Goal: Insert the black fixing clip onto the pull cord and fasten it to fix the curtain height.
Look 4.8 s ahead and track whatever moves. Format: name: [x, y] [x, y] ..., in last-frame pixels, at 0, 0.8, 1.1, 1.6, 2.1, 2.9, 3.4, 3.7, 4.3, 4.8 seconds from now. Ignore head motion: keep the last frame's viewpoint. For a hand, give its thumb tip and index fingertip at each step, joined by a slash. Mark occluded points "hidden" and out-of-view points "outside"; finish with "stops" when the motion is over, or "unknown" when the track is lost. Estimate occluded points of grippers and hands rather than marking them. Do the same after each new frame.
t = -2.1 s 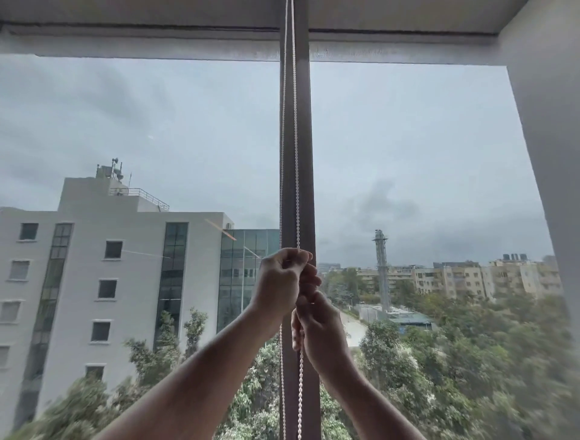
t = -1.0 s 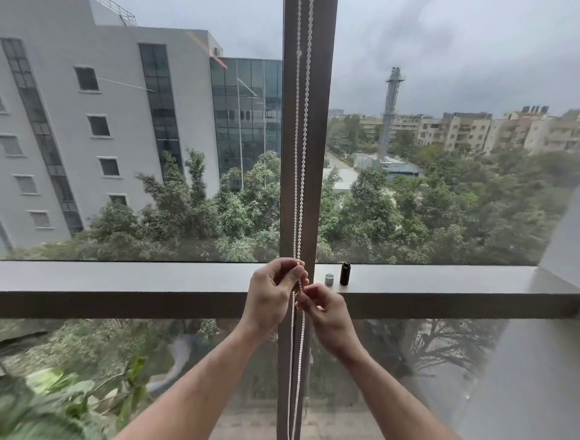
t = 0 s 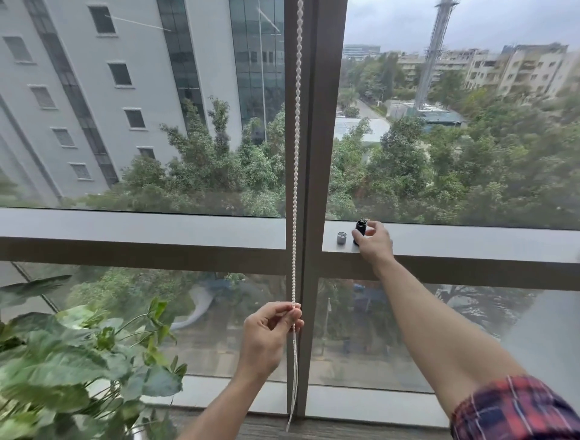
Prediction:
white beaded pull cord: [295, 231] [305, 240] [310, 255] [316, 266] [312, 267] [299, 261] [293, 256] [298, 253] stops
black cylindrical fixing clip: [360, 231] [334, 278] [315, 315] [309, 327] [306, 324] [297, 316] [290, 324] [292, 325] [303, 321] [307, 320]
small silver clip cap: [341, 239] [341, 239] [341, 239] [341, 239] [341, 239] [341, 239] [341, 239] [340, 242] [325, 271] [318, 304]
left hand: [298, 313]/[299, 307] [310, 311]/[303, 309] [310, 316]/[315, 311] [317, 330]/[324, 306] [318, 329]/[320, 303] [314, 325]/[309, 302] [308, 329]/[304, 305] [309, 332]/[307, 310] [319, 327]/[315, 301] [325, 321]/[318, 290]
right hand: [353, 231]/[367, 225] [327, 283]/[329, 271] [309, 322]/[309, 308] [306, 330]/[305, 311] [304, 327]/[306, 315] [310, 324]/[316, 310] [334, 242]/[351, 230] [337, 243]/[342, 235] [322, 272]/[328, 266] [317, 307]/[318, 289]

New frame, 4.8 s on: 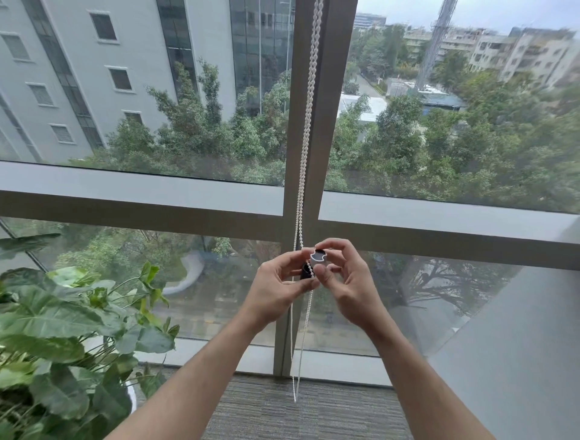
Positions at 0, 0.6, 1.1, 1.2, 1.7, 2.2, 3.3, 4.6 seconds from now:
white beaded pull cord: [300, 213] [296, 217] [295, 217] [295, 217] [297, 219] [297, 220] [305, 219] [305, 251]
black cylindrical fixing clip: [307, 271] [301, 272] [297, 272] [296, 272] [297, 276] [296, 285] [304, 290] [313, 345]
small silver clip cap: [317, 259] [305, 265] [299, 267] [299, 267] [300, 265] [300, 268] [307, 285] [298, 340]
left hand: [321, 280]/[315, 251] [316, 280]/[313, 252] [311, 283]/[314, 255] [310, 284]/[313, 257] [311, 283]/[312, 257] [310, 284]/[310, 258] [311, 299]/[310, 249] [299, 315]/[303, 303]
right hand: [313, 265]/[316, 249] [307, 269]/[302, 251] [309, 269]/[294, 250] [309, 267]/[293, 250] [298, 268]/[308, 259] [298, 271]/[304, 263] [323, 268]/[294, 281] [309, 353]/[310, 340]

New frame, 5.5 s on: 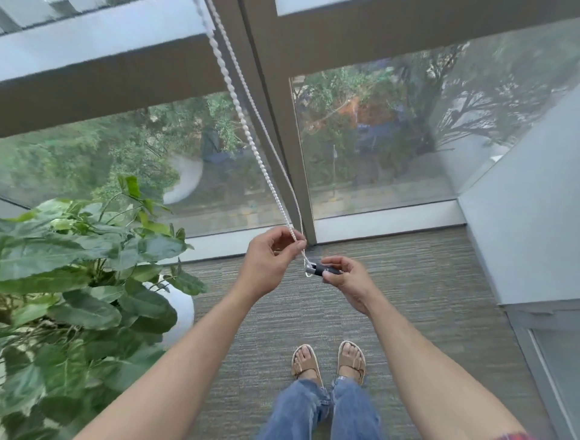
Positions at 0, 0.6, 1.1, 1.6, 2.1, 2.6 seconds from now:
white beaded pull cord: [263, 168] [265, 202] [279, 228] [286, 229] [292, 216] [262, 148]
black cylindrical fixing clip: [325, 270] [331, 285] [320, 284] [322, 277] [316, 271] [304, 260]
small silver clip cap: [311, 268] [318, 280] [312, 281] [318, 273] [313, 267] [303, 257]
left hand: [304, 244]/[305, 243] [309, 260]/[311, 259] [307, 263]/[308, 261] [305, 259]/[307, 257] [308, 245]/[309, 242] [289, 189]/[289, 184]
right hand: [323, 280]/[322, 266] [327, 293]/[327, 280] [316, 292]/[318, 279] [316, 281]/[317, 274] [301, 258]/[304, 253] [276, 214]/[278, 214]

